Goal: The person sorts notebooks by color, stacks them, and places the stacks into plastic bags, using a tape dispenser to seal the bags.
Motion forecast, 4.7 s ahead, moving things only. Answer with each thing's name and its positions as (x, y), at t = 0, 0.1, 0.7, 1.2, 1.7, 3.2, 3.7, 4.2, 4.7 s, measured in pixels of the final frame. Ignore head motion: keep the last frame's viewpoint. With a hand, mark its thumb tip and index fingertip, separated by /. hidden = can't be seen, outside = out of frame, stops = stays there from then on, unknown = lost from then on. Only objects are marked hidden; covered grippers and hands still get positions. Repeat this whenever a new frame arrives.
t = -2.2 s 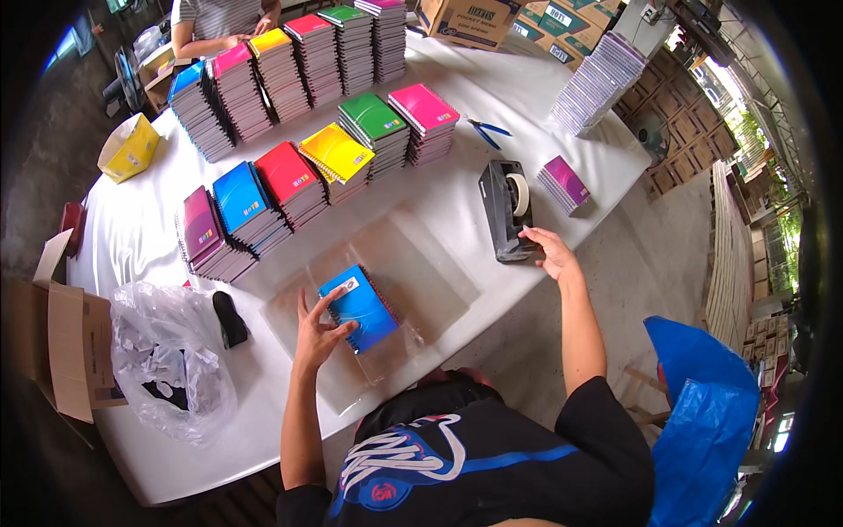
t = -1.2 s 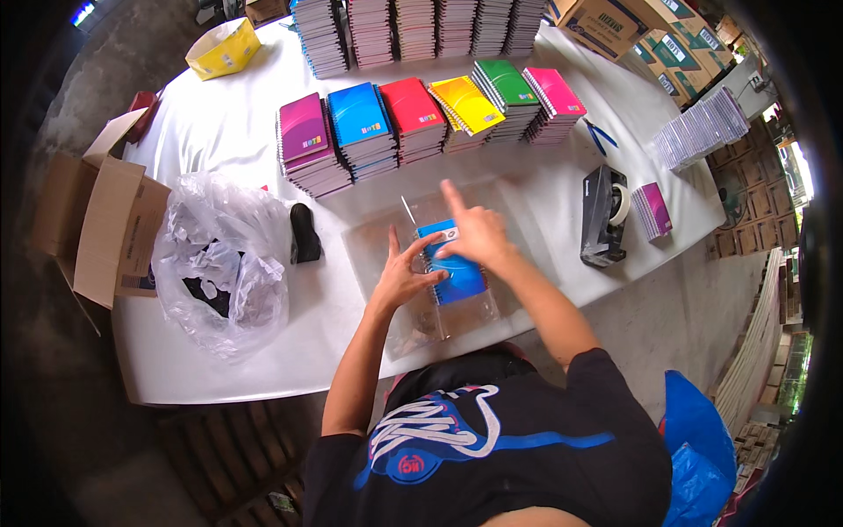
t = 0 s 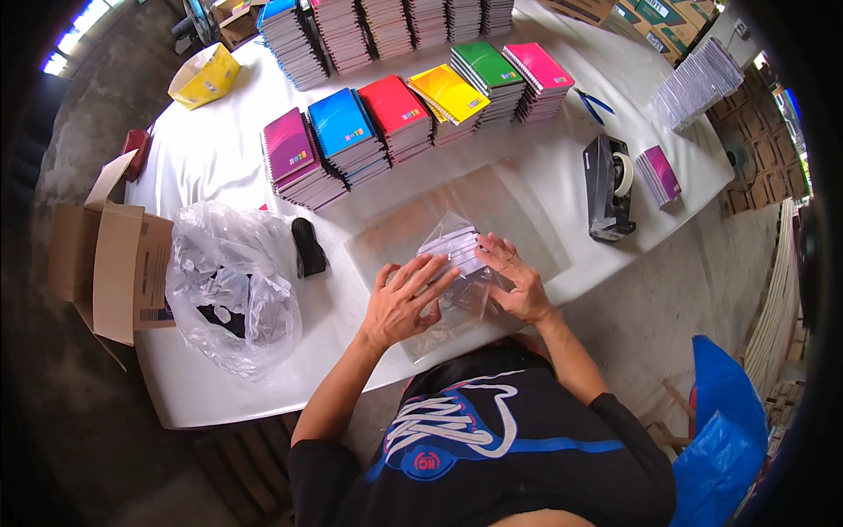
left hand: (432, 303)/(454, 267) (433, 305)/(452, 269) (433, 301)/(459, 275) (431, 252)/(420, 216) (449, 305)/(453, 259) (428, 311)/(461, 268) (451, 259)/(430, 230) (439, 252)/(440, 235) (447, 281)/(456, 269)
right hand: (486, 287)/(479, 246) (487, 286)/(481, 242) (480, 289)/(476, 248) (482, 276)/(460, 261) (479, 282)/(459, 260) (485, 259)/(456, 198) (458, 248)/(454, 227) (456, 248)/(452, 236) (578, 217)/(580, 200)

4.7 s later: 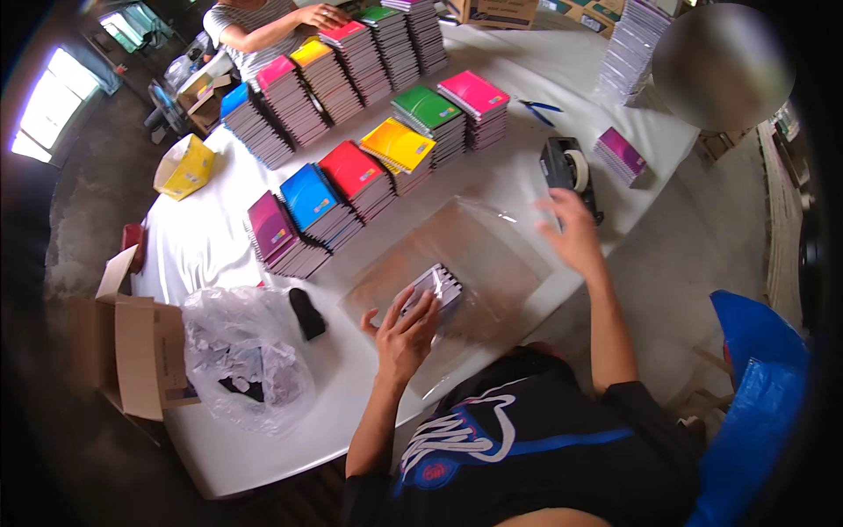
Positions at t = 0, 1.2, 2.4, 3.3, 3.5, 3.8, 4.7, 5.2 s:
left hand: (432, 317)/(437, 304) (434, 315)/(407, 289) (443, 335)/(405, 299) (433, 343)/(433, 298) (428, 342)/(435, 294) (421, 344)/(432, 295) (416, 357)/(439, 298) (409, 361)/(446, 297)
right hand: (542, 224)/(539, 207) (448, 293)/(446, 316) (468, 314)/(440, 274) (468, 327)/(432, 321) (454, 286)/(435, 271) (398, 225)/(390, 212) (588, 232)/(587, 236) (438, 278)/(409, 225)

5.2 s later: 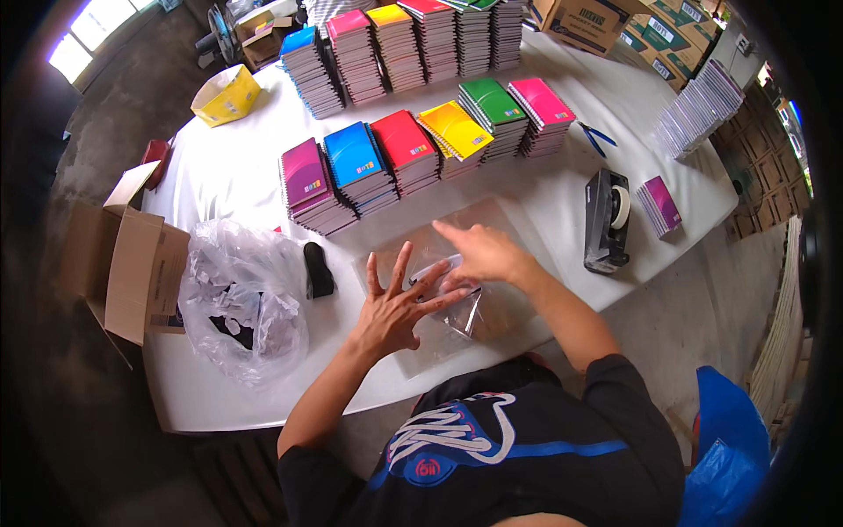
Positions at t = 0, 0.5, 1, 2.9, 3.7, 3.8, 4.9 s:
plastic-wrapped bundle of spiral notebooks: (444, 283) (452, 276) (452, 277) (461, 281) (456, 283) (453, 285) (455, 302)
left hand: (409, 348)/(463, 294) (451, 312)/(455, 297) (450, 285)/(406, 234) (443, 308)/(454, 287) (441, 309)/(455, 292) (441, 309)/(455, 292) (440, 318)/(451, 279)
right hand: (459, 274)/(444, 214) (457, 293)/(446, 272) (445, 284)/(441, 227) (589, 251)/(594, 233) (624, 277)/(617, 266) (617, 281)/(610, 275) (453, 311)/(455, 329)

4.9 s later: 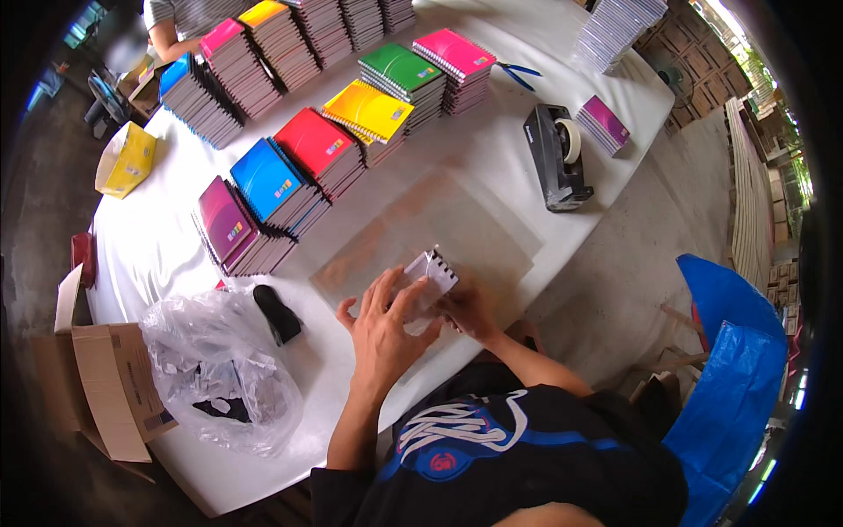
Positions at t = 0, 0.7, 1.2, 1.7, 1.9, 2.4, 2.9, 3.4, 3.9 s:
plastic-wrapped bundle of spiral notebooks: (427, 283) (704, 129) (615, 103) (608, 106) stops
bunch of assorted colored spiral notebooks: hidden hidden hidden hidden hidden (234, 214) (281, 168) (268, 155) (319, 233)
left hand: (423, 317)/(421, 275) (548, 279)/(564, 237) outside (413, 465)/(411, 452) (454, 439)/(449, 435) (319, 516)/(279, 449) (320, 509)/(292, 449) (247, 285)/(277, 239) (312, 252)/(330, 213)
right hand: (431, 300)/(439, 317) (670, 139)/(654, 120) (615, 113)/(602, 105) (618, 13)/outside (541, 22)/outside (313, 230)/(257, 208) (323, 177)/(291, 153) (303, 175)/(272, 148) (411, 145)/(374, 112)

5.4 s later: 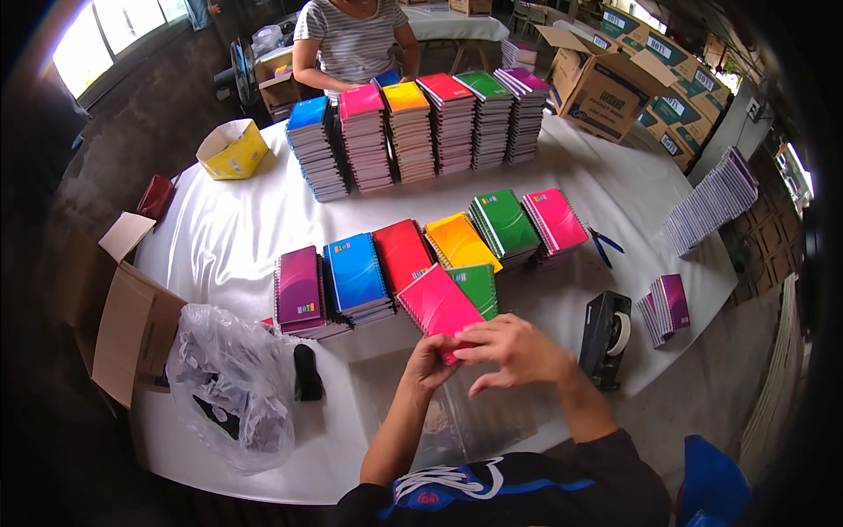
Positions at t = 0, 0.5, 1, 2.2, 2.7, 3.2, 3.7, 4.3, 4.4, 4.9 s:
bunch of assorted colored spiral notebooks: (448, 308) (438, 319) (430, 325) (373, 376) (356, 385) (341, 395) (377, 387) (399, 377) (408, 371) (406, 353)
left hand: (443, 334)/(461, 314) (420, 323)/(449, 310) (434, 343)/(442, 321) (362, 393)/(390, 363) (367, 401)/(380, 376) (346, 416)/(364, 379) (373, 404)/(395, 379) (380, 390)/(403, 367) (391, 386)/(409, 362) (380, 378)/(409, 343)
right hand: (483, 366)/(467, 333) (584, 245)/(579, 225) (513, 268)/(508, 241) (385, 297)/(367, 276) (370, 408)/(348, 380) (372, 326)/(350, 257) (387, 293)/(370, 275) (487, 283)/(473, 257) (491, 267)/(482, 248) (443, 407)/(421, 380)

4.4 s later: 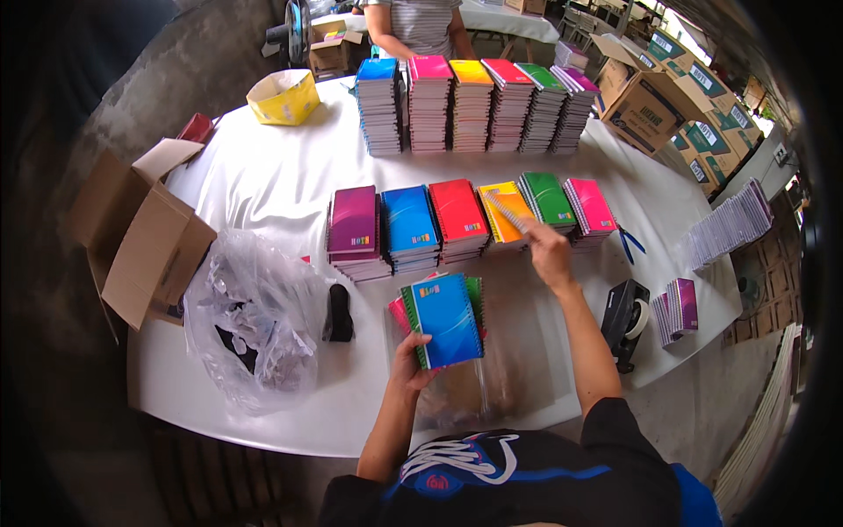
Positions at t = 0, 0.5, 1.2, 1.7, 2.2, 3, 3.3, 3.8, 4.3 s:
bunch of assorted colored spiral notebooks: (444, 320) (449, 298) (468, 311) (466, 324) (422, 354) (432, 381) (447, 391) (480, 374) (478, 380)
left hand: (423, 335)/(441, 316) (416, 325)/(444, 297) (423, 304)/(464, 288) (437, 349)/(461, 328) (399, 358)/(421, 339) (400, 371)/(427, 361) (411, 372)/(446, 369) (473, 406)/(444, 349) (493, 401)/(449, 354)
right hand: (529, 235)/(524, 215) (480, 355)/(464, 324) (559, 230)/(557, 215) (593, 239)/(595, 205) (410, 367)/(399, 344) (471, 350)/(441, 355) (475, 402)/(459, 399) (488, 409)/(497, 332) (481, 391)/(489, 346)

